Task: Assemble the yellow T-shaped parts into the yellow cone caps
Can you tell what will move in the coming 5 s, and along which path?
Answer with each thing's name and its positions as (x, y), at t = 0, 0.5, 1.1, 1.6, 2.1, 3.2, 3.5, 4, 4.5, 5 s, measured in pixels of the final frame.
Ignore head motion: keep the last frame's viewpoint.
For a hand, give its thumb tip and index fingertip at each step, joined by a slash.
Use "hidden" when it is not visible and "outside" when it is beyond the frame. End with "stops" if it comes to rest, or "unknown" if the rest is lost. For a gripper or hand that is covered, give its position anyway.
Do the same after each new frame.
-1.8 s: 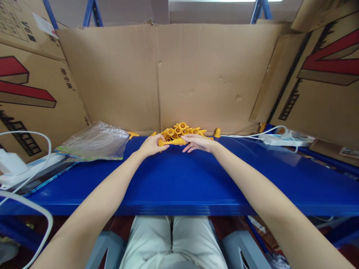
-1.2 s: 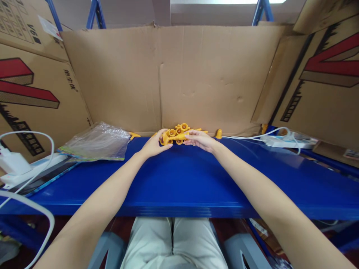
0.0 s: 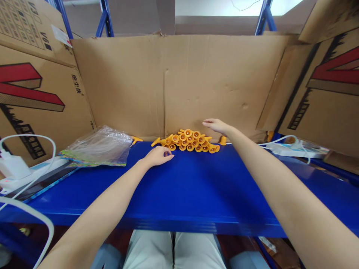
yellow T-shaped corkscrew part: (137, 140) (137, 140) (137, 140) (137, 140) (137, 140) (135, 140) (144, 142) (149, 148) stops
clear plastic zip bag: (101, 148) (101, 148) (101, 148) (101, 148) (101, 148) (101, 148) (100, 151) (98, 159) (98, 154) (99, 152)
left hand: (173, 156)/(171, 158) (173, 155)/(172, 158) (145, 150)/(135, 146) (143, 149)/(134, 147) (144, 148)/(137, 145) (143, 147)/(139, 144) (143, 148)/(147, 150) (147, 148)/(147, 148) (137, 154)/(139, 149) (130, 155)/(131, 151)
right hand: (203, 125)/(202, 123) (217, 144)/(218, 142) (220, 144)/(217, 144) (223, 148)/(220, 148) stops

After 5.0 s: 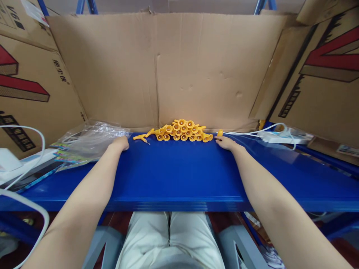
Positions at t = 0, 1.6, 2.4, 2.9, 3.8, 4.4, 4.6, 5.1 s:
yellow T-shaped corkscrew part: (141, 137) (145, 140) (157, 139) (158, 141) (161, 142) stops
yellow cone cap: (220, 134) (220, 134) (191, 127) (181, 138) (177, 139) stops
left hand: (124, 146)/(126, 142) (149, 143)/(149, 138) (157, 142)/(156, 140) (157, 145)/(157, 143) (162, 145)/(165, 141) (161, 143)/(162, 141) stops
right hand: (216, 140)/(213, 137) (215, 141)/(214, 138) (192, 132)/(191, 125) (184, 141)/(181, 137) (180, 144)/(179, 136) (179, 135)/(184, 143) (179, 131)/(184, 143) (180, 129)/(184, 143)

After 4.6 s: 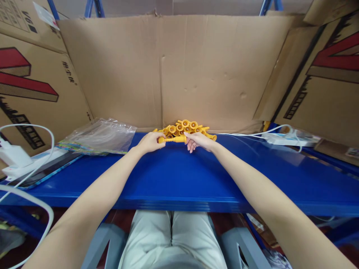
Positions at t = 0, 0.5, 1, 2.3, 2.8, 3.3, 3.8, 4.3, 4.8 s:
yellow T-shaped corkscrew part: (164, 140) (165, 140) (164, 139) (164, 141) (164, 141) (164, 140) (164, 140) (164, 140) (189, 116)
yellow cone cap: (180, 139) (180, 138) (180, 139) (180, 140) (180, 140) (180, 140) (179, 139) (179, 139) (203, 120)
left hand: (164, 143)/(165, 141) (165, 142)/(165, 140) (166, 143)/(164, 139) (169, 144)/(164, 140) (170, 145)/(164, 140) (170, 144)/(164, 140) (170, 144)/(164, 140) (169, 144)/(164, 140) (169, 142)/(167, 132)
right hand: (182, 132)/(187, 144) (183, 129)/(187, 144) (185, 128)/(186, 144) (177, 144)/(179, 140) (176, 145)/(178, 141) (176, 145)/(178, 140) (177, 144)/(178, 139) (176, 144)/(177, 139) (197, 120)/(201, 118)

